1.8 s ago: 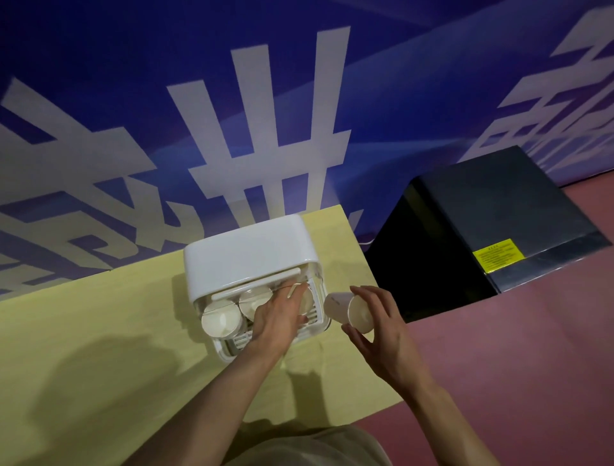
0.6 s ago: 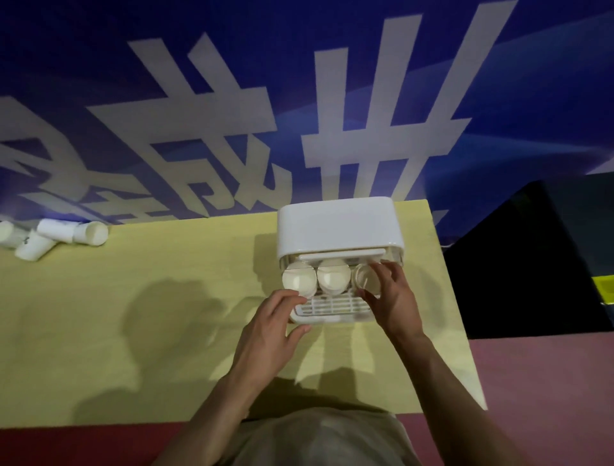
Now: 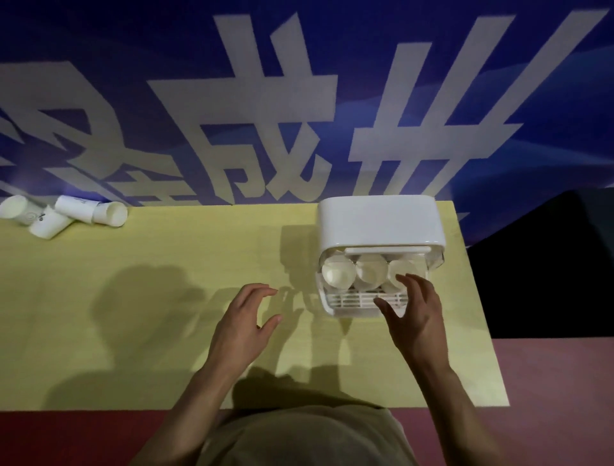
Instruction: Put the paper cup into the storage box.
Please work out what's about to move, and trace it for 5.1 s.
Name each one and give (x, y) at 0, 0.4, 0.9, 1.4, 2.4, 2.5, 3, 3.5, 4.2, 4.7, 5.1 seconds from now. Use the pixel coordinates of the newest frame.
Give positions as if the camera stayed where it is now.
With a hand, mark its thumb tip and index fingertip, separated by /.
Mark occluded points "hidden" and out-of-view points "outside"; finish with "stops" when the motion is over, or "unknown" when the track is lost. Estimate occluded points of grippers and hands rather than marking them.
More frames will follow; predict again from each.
white paper cup with blue logo: (111, 214) (111, 214) (111, 214) (111, 214) (129, 218) (131, 218) (163, 250) (290, 307) (474, 312) (471, 300) (468, 292)
white paper cup with dark lettering: (76, 208) (76, 208) (76, 208) (76, 208) (92, 212) (94, 212) (110, 247) (231, 292) (413, 292) (416, 281) (412, 277)
left hand: (280, 315)/(275, 292) (123, 307)/(118, 286) (17, 253)/(7, 236) (19, 254)/(22, 241) (91, 221)/(96, 193) (98, 221)/(99, 191) (118, 262)/(112, 227) (243, 310)/(234, 268) (413, 313)/(415, 275) (416, 304)/(415, 265) (420, 301)/(408, 264)
right hand: (379, 305)/(400, 281) (174, 288)/(190, 260) (97, 246)/(114, 212) (90, 232)/(100, 205) (119, 229)/(138, 210) (124, 228)/(137, 209) (162, 263)/(168, 237) (287, 327)/(312, 293) (469, 334)/(497, 301) (466, 321)/(491, 286) (461, 309)/(479, 275)

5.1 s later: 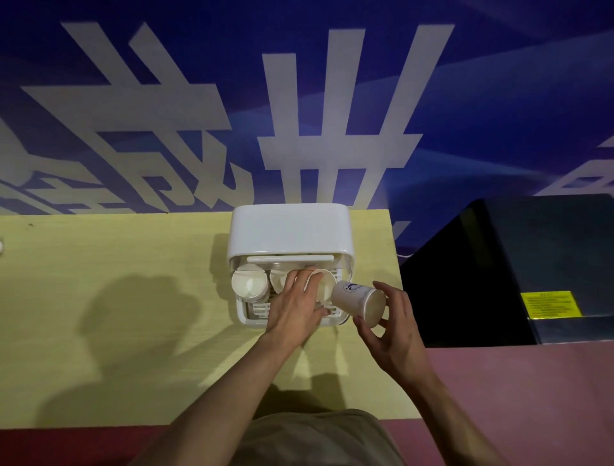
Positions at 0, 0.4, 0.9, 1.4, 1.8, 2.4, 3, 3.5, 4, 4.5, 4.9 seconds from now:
white paper cup with blue logo: (359, 302) (337, 293) (322, 289) (316, 287) stops
white paper cup with percent sign: outside outside outside outside outside outside outside outside outside outside (66, 309)
white paper cup with small text: outside outside outside outside outside outside outside outside outside (41, 256) (106, 295)
left hand: (329, 311)/(319, 273) (309, 313)/(302, 282) (281, 331)/(274, 295) (246, 337)/(238, 300) (133, 328)/(120, 296) outside outside outside outside outside (34, 321)/(14, 280)
right hand: (357, 319)/(376, 284) (335, 313)/(343, 278) (313, 308)/(316, 272) (296, 314)/(310, 278) (165, 315)/(178, 280) outside outside outside outside (3, 270)/(7, 229) (75, 315)/(83, 269)

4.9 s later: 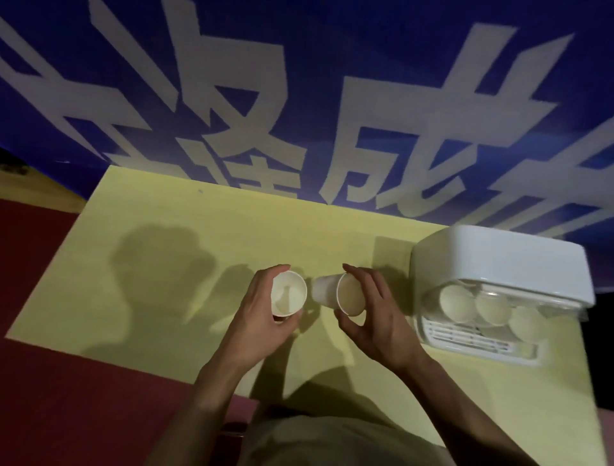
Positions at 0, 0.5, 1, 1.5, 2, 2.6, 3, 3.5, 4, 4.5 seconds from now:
white paper cup with percent sign: (287, 294) (442, 357) (563, 371) (567, 343) (550, 339) (537, 321) (522, 321) (522, 321) hidden hidden
white paper cup with small text: (340, 293) (511, 395) outside outside outside outside (605, 354) (571, 343) (556, 337) (533, 323)
left hand: (301, 310)/(286, 266) (450, 382)/(457, 332) (582, 405)/(584, 352) (586, 373)/(594, 334) (578, 369)/(570, 326) (554, 353)/(544, 315) (555, 365)/(554, 336) (520, 369)/(516, 346) (505, 358)/(499, 339) (504, 359)/(494, 336)
right hand: (337, 313)/(346, 268) (507, 419)/(540, 377) outside outside outside outside (607, 375)/outside (557, 357)/(585, 328) (540, 352)/(568, 326) (516, 339)/(540, 312)

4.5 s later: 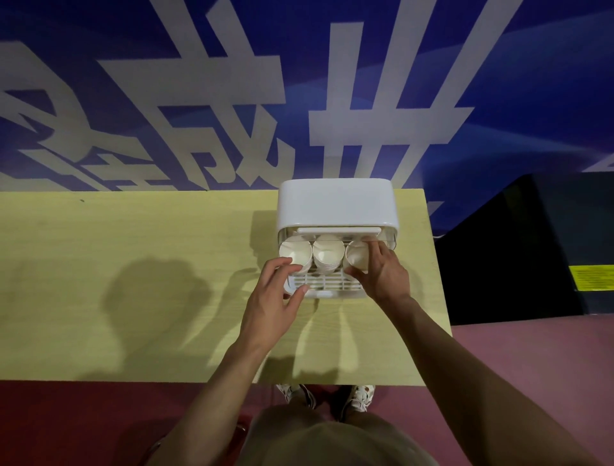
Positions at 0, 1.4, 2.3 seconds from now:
clear storage box lid with white handle: (339, 231) (335, 253) (335, 281)
left hand: (304, 286)/(299, 269) (300, 287)/(309, 262) (308, 316)/(315, 293)
right hand: (344, 271)/(365, 244) (371, 268)/(365, 258) (365, 304)/(361, 292)

